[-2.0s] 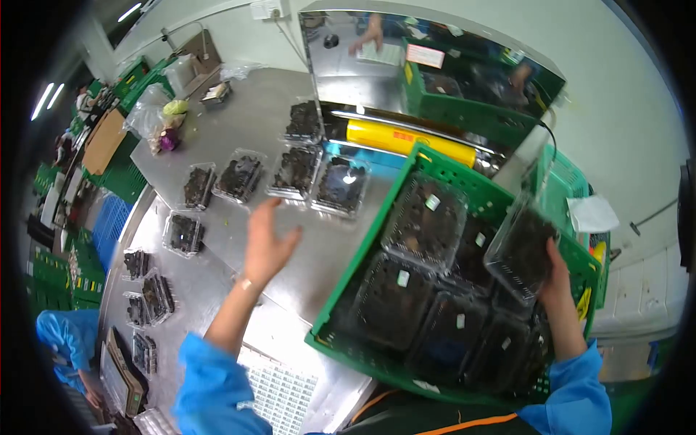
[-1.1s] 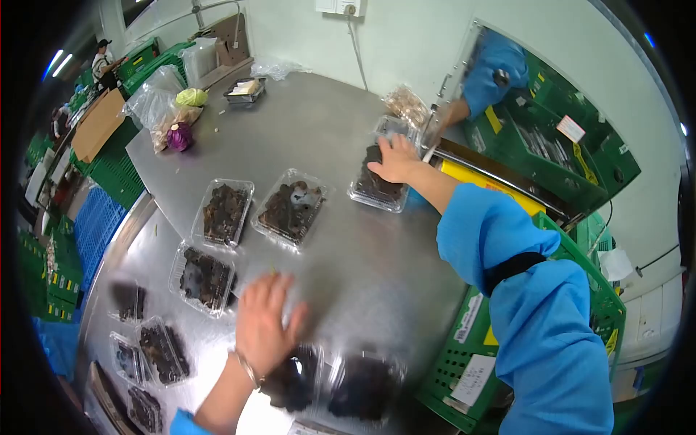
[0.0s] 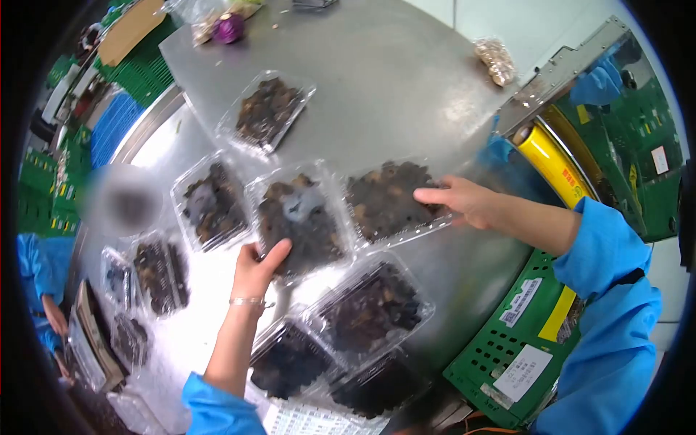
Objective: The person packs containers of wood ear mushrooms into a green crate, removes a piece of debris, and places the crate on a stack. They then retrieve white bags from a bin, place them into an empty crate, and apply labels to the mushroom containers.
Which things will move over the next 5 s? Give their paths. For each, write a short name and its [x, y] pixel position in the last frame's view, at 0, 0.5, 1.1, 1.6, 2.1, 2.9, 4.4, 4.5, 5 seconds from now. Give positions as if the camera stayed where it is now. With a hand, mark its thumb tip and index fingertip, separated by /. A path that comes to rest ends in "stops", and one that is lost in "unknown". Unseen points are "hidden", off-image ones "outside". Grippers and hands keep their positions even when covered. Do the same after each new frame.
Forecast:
clear box of mushrooms: [291, 361] [291, 361] [291, 361] [291, 361] [292, 367] [571, 405] [572, 420] stops
clear box of mushrooms: [375, 386] [375, 386] [375, 386] [375, 386] [375, 386] [375, 386] [564, 402] stops
clear box of mushrooms: [368, 308] [368, 308] [368, 308] [368, 308] [365, 310] [560, 404] [573, 427] stops
clear box of mushrooms: [301, 221] [288, 340] [598, 328] hidden hidden [596, 331] stops
clear box of mushrooms: [394, 201] [573, 259] [600, 351] stops
left hand: [287, 244]/[272, 250] [247, 413]/[244, 365] [606, 348]/[606, 329] [319, 349]/[290, 326] [279, 389]/[246, 375] [576, 409]/[578, 389] [574, 421]/[578, 407] [572, 428]/[580, 417] outside
right hand: [423, 190]/[444, 188] [633, 254]/[616, 187] [622, 356]/[630, 344] [613, 350]/[625, 338] [383, 318]/[405, 286] [595, 389]/[586, 379] outside/[582, 428] outside/[583, 428] [563, 433]/[574, 420]

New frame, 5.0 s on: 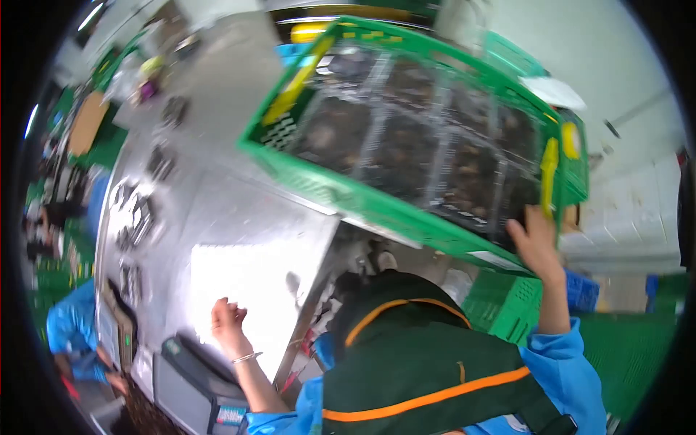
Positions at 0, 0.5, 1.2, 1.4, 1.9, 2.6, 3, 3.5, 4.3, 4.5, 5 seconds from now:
sheet of label stickers: [239, 288] [234, 293] [231, 398] [245, 388] [289, 349] [350, 305] [369, 304] [376, 330] [399, 311] [394, 309] [350, 308]
white backing sheet: hidden hidden hidden hidden hidden hidden [306, 324] [293, 348] [270, 388] [270, 388] hidden
left hand: [222, 302]/[225, 300] [204, 330]/[196, 328] [161, 374]/[176, 365] [150, 352]/[179, 363] [196, 392]/[204, 384] [190, 327]/[212, 310] [276, 308]/[248, 272] [336, 346]/[348, 311] [351, 314]/[362, 283] [358, 307]/[371, 279] [304, 280]/[311, 259]
right hand: [513, 225]/[530, 210] [277, 369]/[263, 361] [170, 378]/[157, 373] [184, 359]/[167, 361] [343, 111]/[342, 88] [492, 136]/[491, 116] [415, 305]/[402, 288] [438, 294]/[432, 273] [422, 296]/[406, 275] [421, 291]/[408, 279] [553, 203]/[551, 193]

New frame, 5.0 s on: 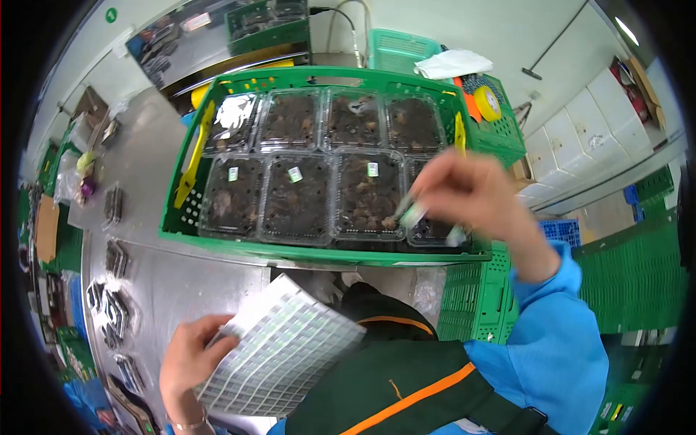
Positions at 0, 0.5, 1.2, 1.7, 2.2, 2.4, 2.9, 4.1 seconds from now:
sheet of label stickers: [281, 353] [263, 330] [264, 334] [252, 340] [253, 358] [249, 358] [251, 340] [174, 324]
left hand: [231, 340]/[232, 321] [204, 329]/[203, 308] [205, 343]/[200, 327] [203, 338]/[199, 326] [203, 366]/[198, 351] [200, 364]/[196, 350] [204, 358]/[196, 335] [145, 316]/[140, 296]
right hand: [425, 203]/[419, 193] [419, 105]/[418, 100] [354, 87]/[351, 78] [475, 247]/[478, 229] [474, 240]/[473, 233] [460, 207]/[461, 203] [299, 86]/[301, 85] [202, 95]/[209, 94]

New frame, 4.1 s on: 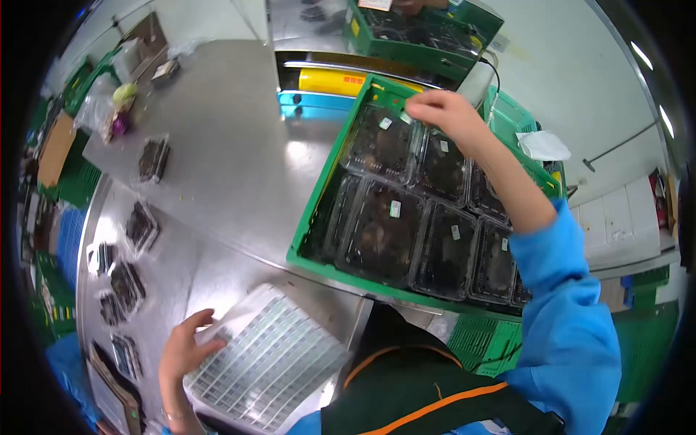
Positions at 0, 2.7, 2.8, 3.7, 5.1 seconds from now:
green crate of mushroom boxes: [424, 201] outside outside outside hidden
left hand: [221, 344]/[210, 314] outside/[603, 430] unknown

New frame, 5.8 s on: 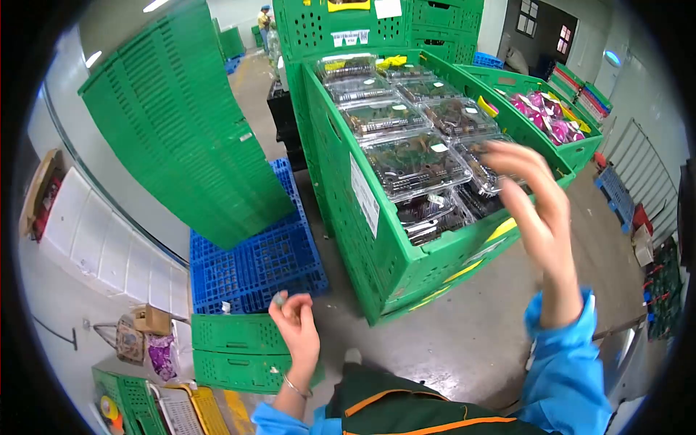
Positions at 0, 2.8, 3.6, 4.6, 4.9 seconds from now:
folding green crate: [245, 350] hidden outside outside outside

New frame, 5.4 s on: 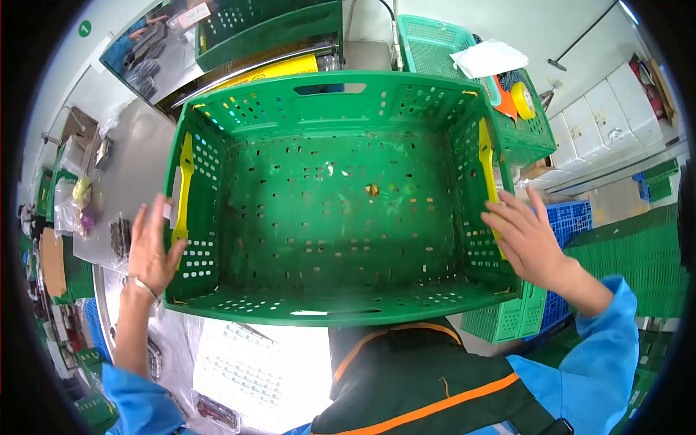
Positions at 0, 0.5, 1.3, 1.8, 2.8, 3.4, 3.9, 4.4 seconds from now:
folding green crate: [339, 201] [346, 220] [346, 220] [346, 220] [346, 220] [346, 220] hidden hidden
yellow-brown scrap of debris: [372, 190] [372, 190] [377, 189] [379, 190] [400, 393] hidden hidden [374, 403]
left hand: [177, 246]/[161, 205] [259, 369]/[216, 361] [285, 374]/[244, 369] [288, 372]/[248, 368] [388, 424]/[373, 420] [434, 430]/[430, 430] [440, 387]/[438, 395] [417, 397]/[417, 405]
right hand: [500, 238]/[486, 221] [377, 185]/[363, 188] [384, 193]/[373, 188] [388, 194]/[382, 185] [403, 405]/[388, 399] [369, 387]/[369, 382] [377, 406]/[378, 403] [364, 395]/[361, 398]

